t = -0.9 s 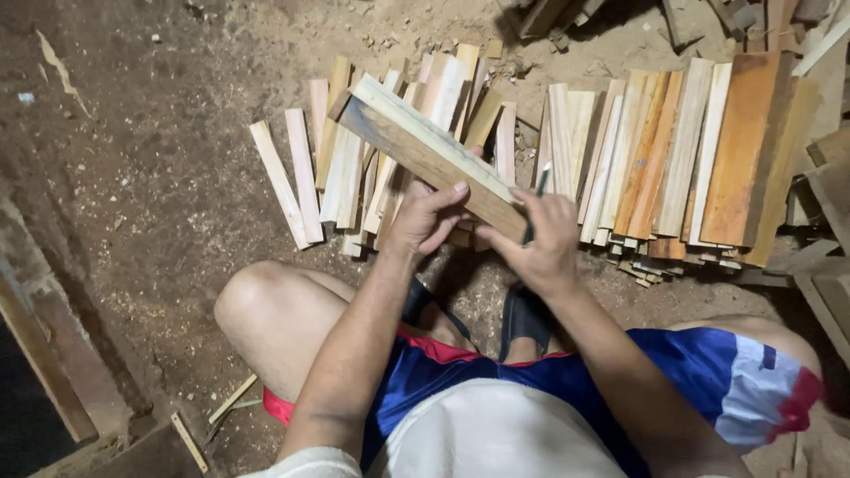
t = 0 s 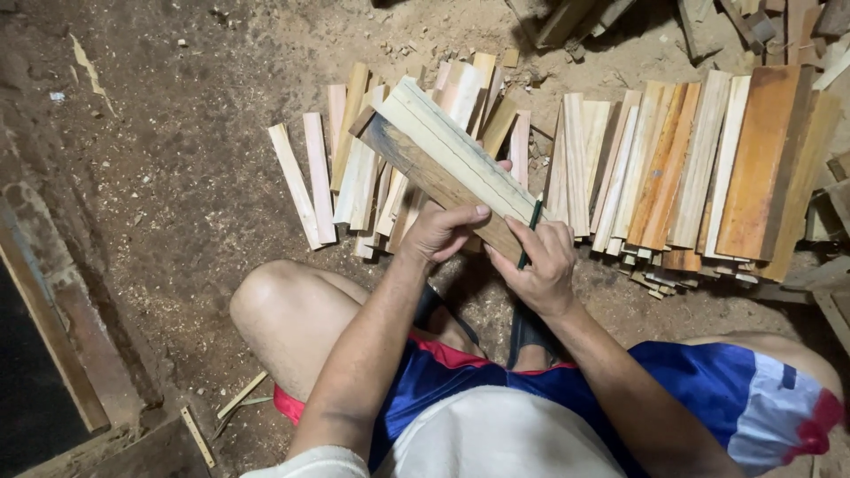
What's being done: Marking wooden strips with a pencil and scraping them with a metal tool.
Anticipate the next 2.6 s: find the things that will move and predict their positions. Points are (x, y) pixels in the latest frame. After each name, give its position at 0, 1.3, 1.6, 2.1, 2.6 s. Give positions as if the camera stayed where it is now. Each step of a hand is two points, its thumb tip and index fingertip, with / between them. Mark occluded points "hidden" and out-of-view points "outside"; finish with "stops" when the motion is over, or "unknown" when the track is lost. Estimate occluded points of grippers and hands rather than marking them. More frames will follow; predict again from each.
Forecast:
dark green pencil: (531, 228) (485, 144) (511, 197) (546, 224) (589, 227)
brown wooden guide board with end block: (438, 182) (460, 200) (443, 194) (410, 181) (407, 177)
pale wooden board with pencil lines: (461, 155) (457, 117) (453, 147) (430, 149) (432, 150)
left hand: (488, 212)/(481, 147) (501, 256)/(506, 219) (490, 227)/(487, 201) (460, 201)/(452, 152) (452, 199)/(445, 146)
right hand: (490, 245)/(507, 220) (473, 130)/(456, 123) (499, 189)/(481, 188) (533, 219)/(519, 218) (567, 211)/(556, 206)

